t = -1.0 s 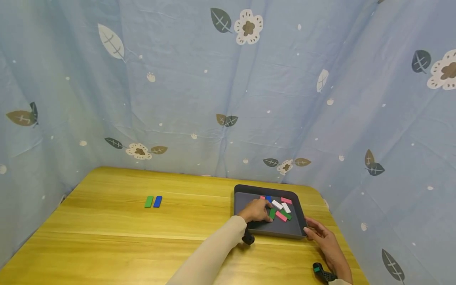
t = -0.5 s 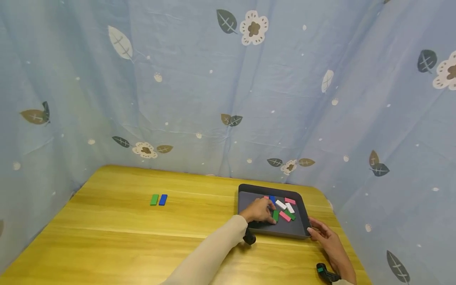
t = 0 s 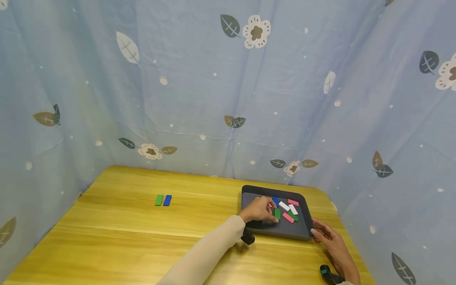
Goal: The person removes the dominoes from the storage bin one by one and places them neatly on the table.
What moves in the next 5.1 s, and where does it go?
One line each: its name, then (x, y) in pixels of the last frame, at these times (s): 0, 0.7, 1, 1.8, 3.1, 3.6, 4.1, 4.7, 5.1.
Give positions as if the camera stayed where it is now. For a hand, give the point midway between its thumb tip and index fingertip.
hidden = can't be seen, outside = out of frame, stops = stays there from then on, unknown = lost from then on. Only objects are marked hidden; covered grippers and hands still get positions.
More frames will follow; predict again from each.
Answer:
dark green domino: (277, 214) (267, 207) (260, 203) (230, 199) (188, 198) (178, 198) stops
left hand: (275, 216) (266, 209) (259, 206) (229, 201) (186, 199) (176, 200) (174, 201) (174, 202) (178, 197)

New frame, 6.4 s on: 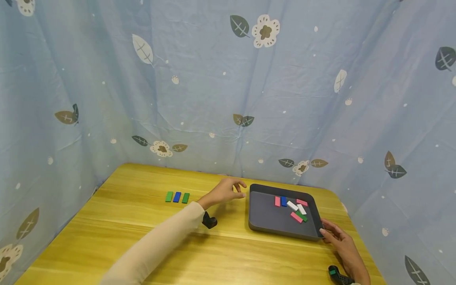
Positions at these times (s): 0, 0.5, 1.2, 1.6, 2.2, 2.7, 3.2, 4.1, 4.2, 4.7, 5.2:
pink domino: (277, 201) (277, 201) (277, 201) (277, 201) (278, 203) (279, 207) (281, 207) (278, 201) (277, 200) (269, 197) (258, 197)
left hand: (244, 192) (265, 198) (281, 201) (281, 201) (279, 204) (278, 207) (279, 208) (276, 201) (275, 201) (268, 199) (256, 199)

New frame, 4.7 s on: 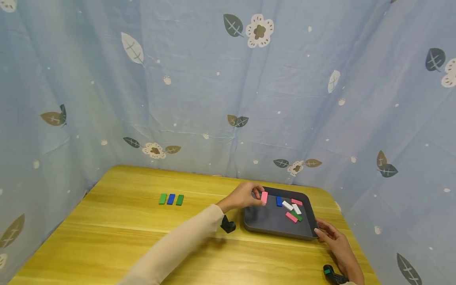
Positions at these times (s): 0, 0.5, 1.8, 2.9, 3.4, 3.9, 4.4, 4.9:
pink domino: (264, 198) (253, 198) (222, 197) (196, 200) (191, 202) stops
left hand: (263, 200) (252, 200) (221, 199) (195, 202) (190, 201) (187, 202) (193, 199) (217, 196)

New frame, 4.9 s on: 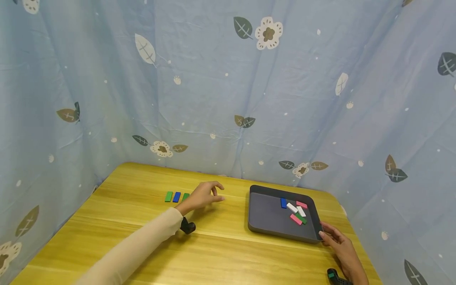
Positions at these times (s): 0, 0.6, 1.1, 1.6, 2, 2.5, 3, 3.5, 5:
pink domino: (296, 219) (296, 219) (296, 219) (296, 219) (296, 219) (296, 219) (296, 220) (298, 222) (301, 229)
left hand: (222, 195) (254, 200) (272, 208) (285, 215) (292, 219) (294, 219) (293, 221) (293, 223) (301, 229)

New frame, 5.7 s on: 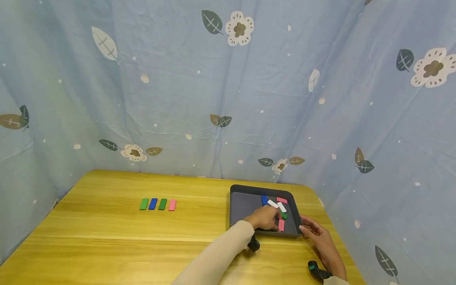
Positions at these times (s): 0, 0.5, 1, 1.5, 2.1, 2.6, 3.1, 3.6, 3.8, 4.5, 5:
pink domino: (281, 226) (278, 219) (270, 212) (260, 208) (247, 205) (233, 202) (219, 200) (204, 201) (200, 201) (185, 205) (182, 205)
left hand: (279, 226) (275, 221) (268, 214) (258, 210) (245, 207) (231, 204) (217, 202) (201, 203) (196, 203) (183, 205) (179, 206)

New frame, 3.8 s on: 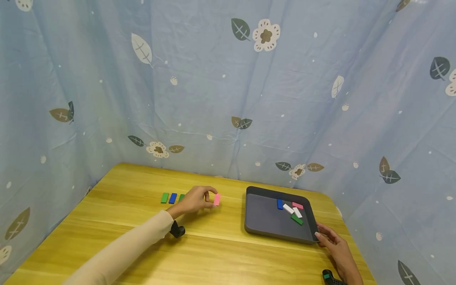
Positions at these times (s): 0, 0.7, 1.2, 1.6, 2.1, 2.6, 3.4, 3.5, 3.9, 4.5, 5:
pink domino: (217, 199) (203, 202) (200, 202) stops
left hand: (214, 201) (201, 202) (198, 203) (196, 202) (210, 196) (236, 196) (265, 204) (268, 204) (274, 207) (281, 205) (281, 205)

